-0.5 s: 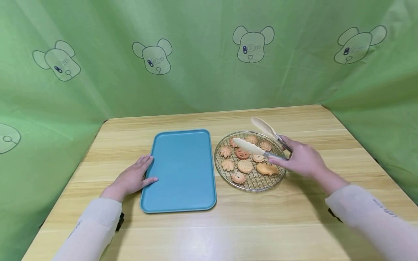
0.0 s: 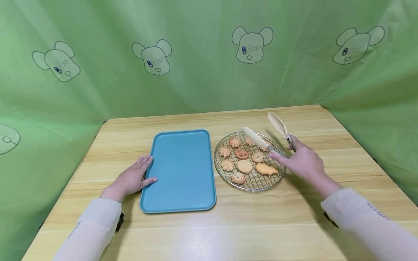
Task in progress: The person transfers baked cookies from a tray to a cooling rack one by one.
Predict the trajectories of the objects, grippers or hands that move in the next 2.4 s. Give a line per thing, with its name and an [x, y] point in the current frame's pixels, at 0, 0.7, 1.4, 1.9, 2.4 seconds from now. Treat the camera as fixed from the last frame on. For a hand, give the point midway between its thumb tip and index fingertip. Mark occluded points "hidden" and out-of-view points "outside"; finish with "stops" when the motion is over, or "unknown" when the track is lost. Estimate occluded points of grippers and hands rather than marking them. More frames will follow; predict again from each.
metal tongs with cream tips: [279, 144] [295, 145] [305, 150] [306, 152] [305, 153]
right hand: [292, 143] [305, 146] [316, 154] [316, 160] [314, 162]

